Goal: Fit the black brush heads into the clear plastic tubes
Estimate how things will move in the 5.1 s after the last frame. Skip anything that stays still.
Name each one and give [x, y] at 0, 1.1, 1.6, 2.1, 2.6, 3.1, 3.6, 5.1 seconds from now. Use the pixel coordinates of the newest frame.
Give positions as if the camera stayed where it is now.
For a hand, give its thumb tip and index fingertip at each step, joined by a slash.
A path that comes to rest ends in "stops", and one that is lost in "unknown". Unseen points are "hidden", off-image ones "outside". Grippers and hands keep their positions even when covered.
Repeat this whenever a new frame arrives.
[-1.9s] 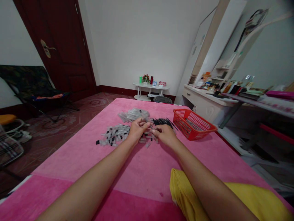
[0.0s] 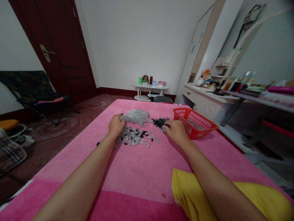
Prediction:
thin black pen refill: hidden hidden hidden hidden hidden hidden [173, 126] [156, 123]
left hand: [122, 119]/[123, 113] [127, 123]/[129, 122] [138, 124]/[140, 121] [138, 128]/[143, 125] stops
right hand: [165, 126]/[163, 126] [159, 132]/[159, 133] [155, 139]/[159, 138] [152, 139]/[150, 138] [162, 129]/[163, 129] [162, 130]/[165, 130] [176, 127]/[175, 126] [164, 121]/[163, 117]

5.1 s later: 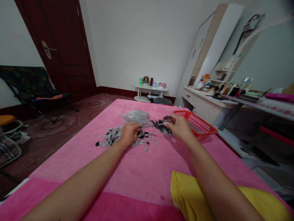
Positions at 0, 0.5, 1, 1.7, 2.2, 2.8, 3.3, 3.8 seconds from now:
clear plastic tube: [143, 126] [135, 121] [139, 127] [144, 125] [144, 126] stops
black pen tip: hidden hidden [151, 137] [156, 125] [155, 126] stops
left hand: [139, 129]/[143, 127] [135, 123]/[136, 120] [137, 127]/[141, 124] [140, 129]/[143, 127] [140, 130]/[144, 128] stops
right hand: [165, 123]/[163, 119] [148, 142]/[150, 141] [152, 138]/[151, 137] [159, 126]/[157, 123] [157, 127]/[156, 124] [157, 127]/[155, 126] [156, 128]/[156, 128] [156, 127]/[157, 131]

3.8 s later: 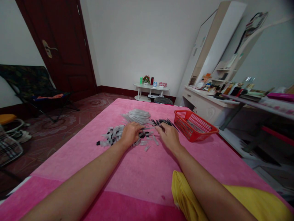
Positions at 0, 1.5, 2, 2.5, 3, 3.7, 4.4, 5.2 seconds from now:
clear plastic tube: [147, 126] [134, 113] [130, 119] [140, 124] [140, 125] [145, 126] [184, 109] hidden
black pen tip: [155, 126] [132, 105] [122, 114] hidden hidden hidden hidden hidden
clear pen cap: hidden [144, 150] [154, 127] [153, 128] [153, 130] [154, 133] hidden hidden
left hand: [141, 130]/[146, 128] [139, 122]/[136, 116] [141, 121]/[138, 120] [146, 125]/[143, 124] [147, 126]/[141, 127] [149, 129]/[144, 127] [136, 123]/[138, 121] [134, 127]/[137, 125]
right hand: [157, 126]/[158, 130] [145, 154]/[143, 152] [155, 129]/[157, 126] [153, 130]/[154, 127] [154, 130]/[152, 129] [154, 133]/[155, 133] [188, 113]/[186, 118] [172, 126]/[168, 124]

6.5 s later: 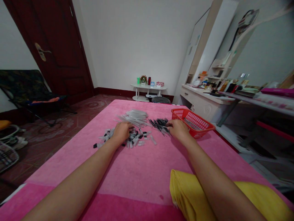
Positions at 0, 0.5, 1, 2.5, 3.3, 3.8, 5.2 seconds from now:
clear plastic tube: [134, 126] [137, 125] [141, 127] [141, 127] [143, 131] [144, 131] [145, 131]
thin black pen refill: [164, 127] [153, 128] [146, 128] hidden hidden hidden hidden
left hand: [131, 129]/[134, 128] [133, 127]/[137, 125] [138, 130]/[142, 127] [138, 129]/[142, 127] [141, 133]/[144, 131] stops
right hand: [169, 128]/[165, 126] [162, 130]/[158, 127] [154, 129]/[152, 124] [150, 134]/[149, 135] [149, 133]/[148, 132] stops

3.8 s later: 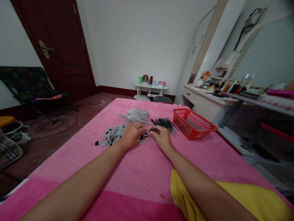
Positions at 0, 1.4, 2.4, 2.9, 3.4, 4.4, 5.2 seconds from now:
clear plastic tube: [146, 130] [147, 130] [147, 131] [135, 122] [130, 118] [133, 120] [139, 125]
left hand: [143, 133]/[147, 131] [144, 132]/[147, 131] [143, 133]/[147, 133] [138, 122]/[141, 119] [134, 117]/[131, 116] [135, 117]/[132, 119] [140, 122]/[134, 122]
right hand: [151, 132]/[150, 132] [150, 130]/[151, 133] [150, 131]/[151, 136] [147, 140]/[143, 136] [153, 129]/[153, 128] [153, 128]/[153, 127] [154, 130]/[155, 130]

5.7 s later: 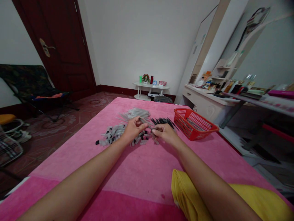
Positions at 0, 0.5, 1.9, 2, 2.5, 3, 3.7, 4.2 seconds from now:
clear plastic tube: [145, 125] [187, 113] hidden hidden hidden hidden hidden hidden
clear plastic tube: hidden hidden hidden [131, 121] [135, 121] [141, 125] [130, 118] [143, 125]
thin black pen refill: hidden hidden hidden [170, 127] [163, 127] [154, 127] hidden hidden
black pen tip: hidden hidden hidden hidden hidden hidden [146, 136] [155, 128]
left hand: [148, 124]/[146, 123] [126, 122]/[128, 120] [131, 124]/[132, 122] [131, 122]/[133, 122] [133, 123]/[134, 123] [136, 127]/[142, 126] [130, 120]/[134, 117] [137, 127]/[143, 125]
right hand: [151, 130]/[153, 134] [191, 117]/[193, 117] [172, 131]/[171, 129] [172, 128]/[171, 126] [168, 128]/[166, 126] [164, 128]/[159, 126] [148, 139]/[145, 138] [156, 130]/[154, 128]

